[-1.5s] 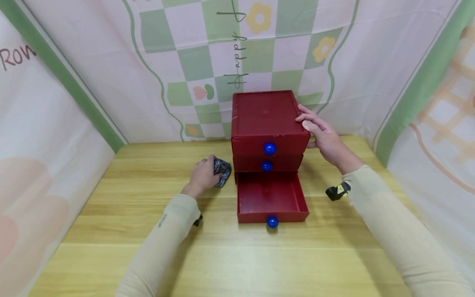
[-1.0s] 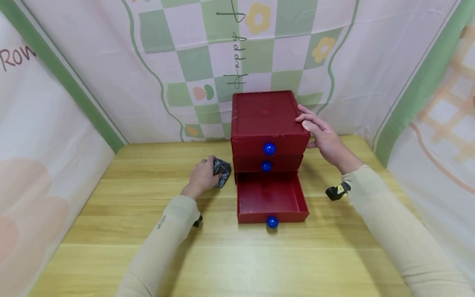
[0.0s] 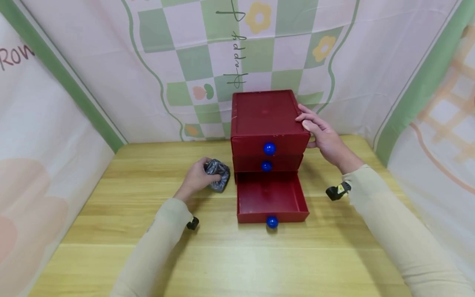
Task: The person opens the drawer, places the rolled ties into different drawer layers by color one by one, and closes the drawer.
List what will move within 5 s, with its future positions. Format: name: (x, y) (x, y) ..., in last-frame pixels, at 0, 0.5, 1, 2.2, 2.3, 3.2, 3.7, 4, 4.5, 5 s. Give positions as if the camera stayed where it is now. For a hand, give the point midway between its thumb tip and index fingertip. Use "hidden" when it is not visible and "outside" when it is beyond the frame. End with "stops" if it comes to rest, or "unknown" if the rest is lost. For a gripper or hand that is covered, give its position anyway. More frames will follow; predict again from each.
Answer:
rolled gray patterned tie: (217, 175) (221, 176) (220, 179) (245, 192) (247, 193) (258, 193) (266, 193) (269, 192) stops
left hand: (227, 169) (232, 172) (232, 174) (255, 185) (257, 186) (268, 186) (277, 184) stops

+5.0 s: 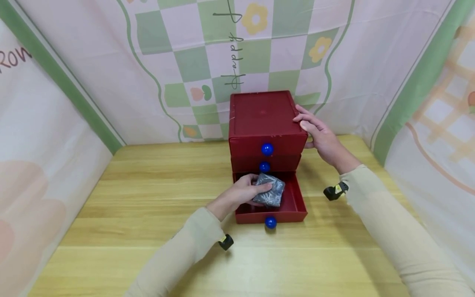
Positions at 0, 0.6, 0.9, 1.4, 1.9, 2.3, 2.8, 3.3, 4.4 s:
left hand: (278, 183) (275, 181) (275, 182) (272, 181) (273, 182) (276, 191) (273, 199) (273, 202) (275, 196)

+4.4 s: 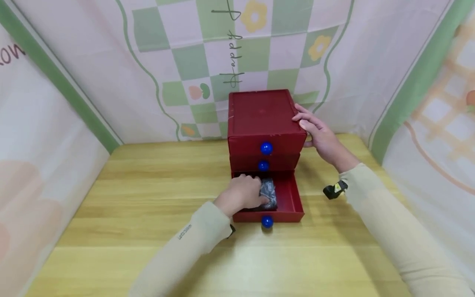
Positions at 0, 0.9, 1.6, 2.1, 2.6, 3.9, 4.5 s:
rolled gray patterned tie: (266, 193) (262, 194) (262, 194) (262, 194) (264, 193) (261, 182) (260, 178)
red drawer with blue knob: (269, 212) (269, 212) (269, 212) (270, 212) (271, 210) (267, 196) (266, 189)
left hand: (274, 196) (278, 237) (285, 231) (286, 231) (287, 229) (284, 212) (282, 204)

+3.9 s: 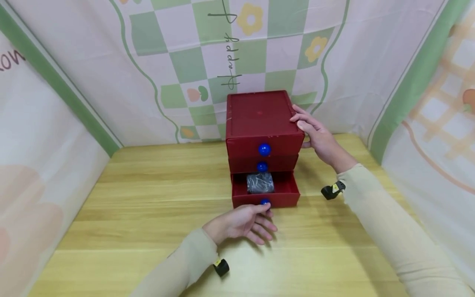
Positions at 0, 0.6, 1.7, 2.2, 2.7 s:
red drawer with blue knob: (266, 196) (264, 189) (263, 181) (262, 177) (261, 175)
left hand: (283, 212) (281, 205) (279, 194) (277, 189) (277, 187)

